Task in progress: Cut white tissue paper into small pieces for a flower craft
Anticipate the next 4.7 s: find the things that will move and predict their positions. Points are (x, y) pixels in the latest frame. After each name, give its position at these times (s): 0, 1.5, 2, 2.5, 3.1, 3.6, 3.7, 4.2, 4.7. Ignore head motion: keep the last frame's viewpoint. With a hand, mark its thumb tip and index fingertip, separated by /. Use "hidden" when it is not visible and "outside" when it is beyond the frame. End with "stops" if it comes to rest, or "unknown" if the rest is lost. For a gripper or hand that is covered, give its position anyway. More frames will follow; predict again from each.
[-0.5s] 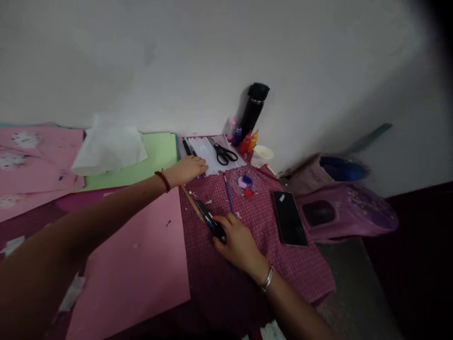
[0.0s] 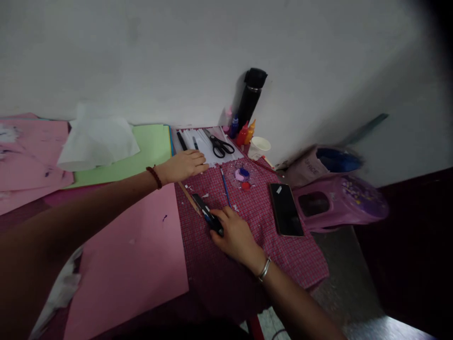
thin blue paintbrush: (225, 186) hidden (276, 199) (303, 154) (271, 161) (265, 162) (265, 162) (270, 163) (269, 163)
small dark knife with brown handle: (197, 149) (210, 202) (173, 162) (156, 171) (128, 186) (80, 238) stops
left hand: (203, 168)/(207, 169) (245, 240)/(238, 245) (208, 194)/(205, 199) unknown

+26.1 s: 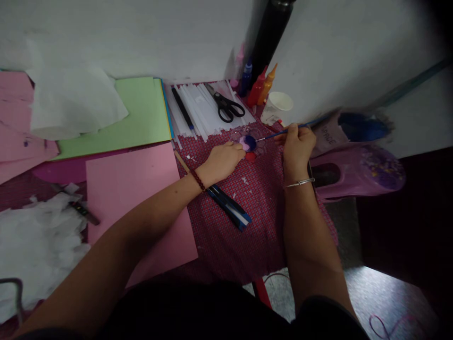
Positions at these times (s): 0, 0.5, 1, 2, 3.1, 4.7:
thin blue paintbrush: (288, 131) (288, 132) (289, 133) (292, 136) (303, 119) hidden
left hand: (240, 157)/(239, 160) (240, 157)/(239, 161) (240, 157)/(239, 161) (240, 157)/(239, 160) (240, 157)/(242, 158) (234, 92)/(251, 76)

